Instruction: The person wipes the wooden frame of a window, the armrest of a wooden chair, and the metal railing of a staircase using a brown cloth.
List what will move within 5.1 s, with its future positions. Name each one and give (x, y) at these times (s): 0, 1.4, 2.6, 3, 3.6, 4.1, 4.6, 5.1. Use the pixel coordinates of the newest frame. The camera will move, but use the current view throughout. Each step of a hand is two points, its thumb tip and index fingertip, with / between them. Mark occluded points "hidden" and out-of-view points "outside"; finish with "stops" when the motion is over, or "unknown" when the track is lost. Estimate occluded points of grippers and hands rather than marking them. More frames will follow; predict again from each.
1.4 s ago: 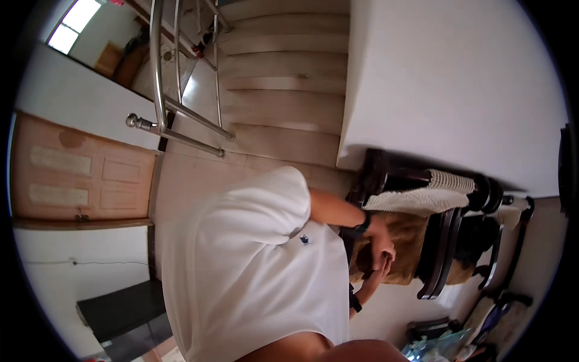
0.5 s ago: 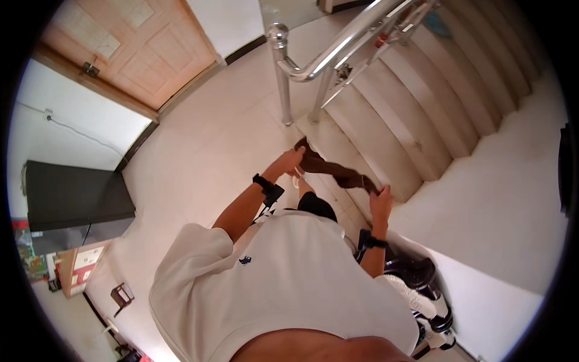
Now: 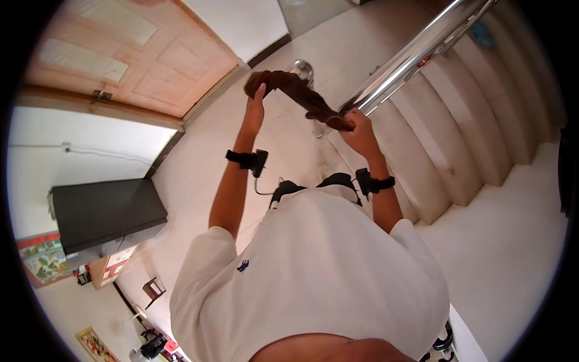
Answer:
brown cloth: (301, 93) (321, 121) (484, 76) (498, 44) (471, 33) (444, 64) (444, 92) (447, 43)
left hand: (263, 84)/(266, 78) (291, 107)/(306, 118) (490, 38)/(504, 35) (502, 25)/(517, 22) (486, 12)/outside (471, 60)/(478, 66) (454, 61)/(476, 69) (456, 18)/(470, 35)
right hand: (341, 128)/(347, 123) (325, 131)/(342, 134) (480, 118)/(480, 142) (458, 48)/(488, 59) (425, 41)/(440, 75) (424, 75)/(438, 96) (397, 114)/(406, 129) (447, 67)/(469, 78)

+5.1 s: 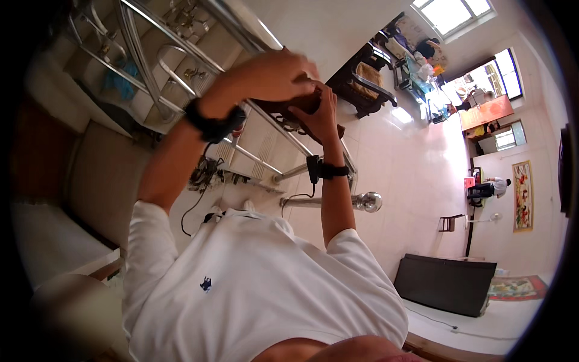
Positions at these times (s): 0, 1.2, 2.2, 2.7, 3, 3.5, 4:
brown cloth: (294, 107) (304, 103) (332, 160) (323, 136) (301, 98) outside (235, 8)
left hand: (311, 95)/(312, 78) (243, 15)/outside (273, 1)/(247, 6) (283, 11)/(261, 14) (228, 47)/(223, 53) (153, 9)/outside outside
right hand: (294, 104)/(315, 82) (305, 120)/(325, 100) (331, 169)/(343, 158) (316, 141)/(325, 120) (293, 102)/(309, 84) outside outside

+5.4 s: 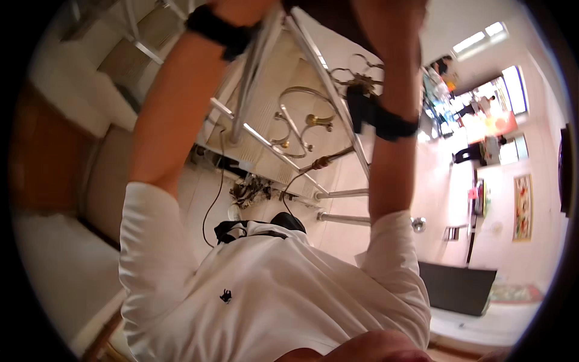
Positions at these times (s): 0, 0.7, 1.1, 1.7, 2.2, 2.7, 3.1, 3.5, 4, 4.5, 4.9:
brown cloth: (333, 18) (271, 33) (280, 33) (256, 86) (242, 72) (245, 122) (306, 113) (310, 107) (320, 105) (312, 118) (316, 126)
left hand: outside (272, 40)/(256, 22) (252, 38)/(245, 14) (232, 71)/(238, 65) (242, 76)/(242, 64) (246, 114)/(240, 111) (291, 103)/(291, 83) (293, 96)/(294, 83) (295, 104)/(300, 90) (304, 139)/(309, 113) (299, 130)/(301, 117)
right hand: outside (260, 66)/(262, 36) (255, 34)/(262, 21) (244, 84)/(240, 74) (226, 73)/(227, 67) (235, 125)/(234, 114) (319, 134)/(326, 124) (314, 129)/(322, 121) (319, 111)/(339, 98) (316, 129)/(320, 119) (317, 139)/(320, 125)

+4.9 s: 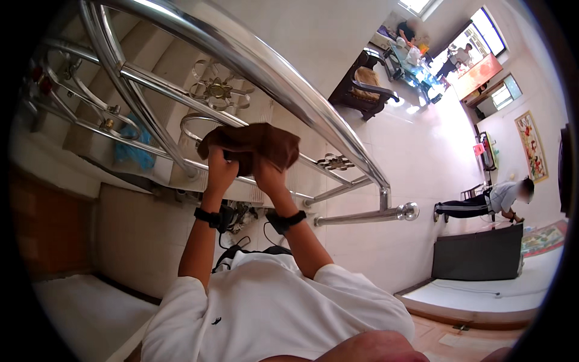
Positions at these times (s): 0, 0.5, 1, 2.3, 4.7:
brown cloth: (252, 144) (252, 146) (307, 93) (346, 151) (355, 177)
left hand: (235, 153)/(232, 139) (229, 161)/(227, 144) (299, 124)/(303, 82) (341, 144)/(347, 130) (377, 268)/(389, 246)
right hand: (255, 157)/(256, 141) (251, 161)/(255, 146) (331, 116)/(334, 104) (339, 154)/(346, 130) (383, 185)/(376, 176)

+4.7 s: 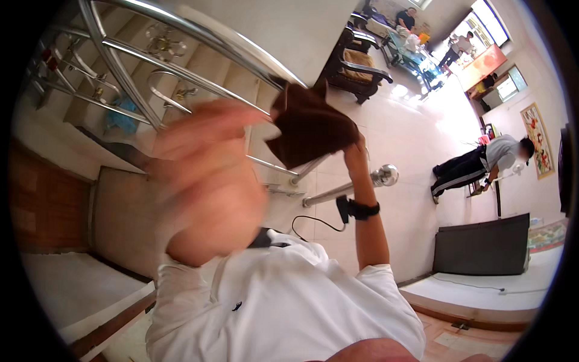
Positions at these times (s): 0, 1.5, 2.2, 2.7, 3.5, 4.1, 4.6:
brown cloth: (309, 125) (375, 175) (375, 173) (376, 181) (366, 182) (375, 182) (369, 176)
left hand: (278, 182)/(253, 121) (372, 183)/(372, 176) (393, 165)/(385, 151) (369, 201)/(379, 166) (383, 183)/(380, 161) (378, 192)/(384, 165) (364, 181)/(373, 166)
right hand: (342, 132)/(334, 123) (377, 178)/(382, 164) (390, 157)/(381, 153) (380, 181)/(391, 168) (377, 166)/(374, 164) (380, 166)/(381, 167) (371, 172)/(378, 163)

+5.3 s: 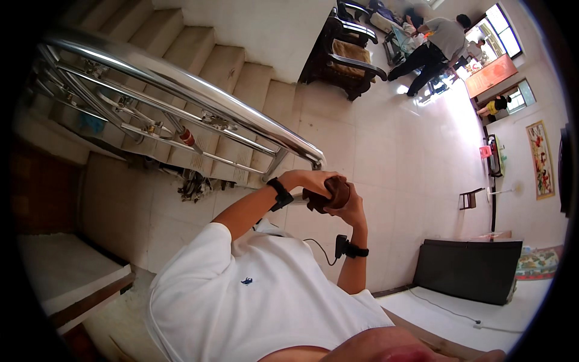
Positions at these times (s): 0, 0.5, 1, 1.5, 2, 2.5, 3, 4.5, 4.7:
brown cloth: (331, 194) (337, 202) (333, 195) (327, 196) (326, 187) (315, 187) (313, 176) (219, 112) (232, 120)
left hand: (327, 200)/(343, 182) (334, 213)/(347, 187) (327, 211)/(340, 181) (320, 196)/(333, 179) (337, 184)/(332, 168) (319, 194)/(315, 183) (311, 160)/(316, 153) (198, 73)/(203, 68) (223, 82)/(222, 82)
right hand: (325, 207)/(341, 185) (339, 207)/(349, 191) (330, 209)/(341, 186) (327, 202)/(345, 185) (338, 184)/(335, 177) (316, 208)/(322, 197) (325, 173)/(326, 160) (229, 130)/(228, 104) (247, 138)/(244, 114)

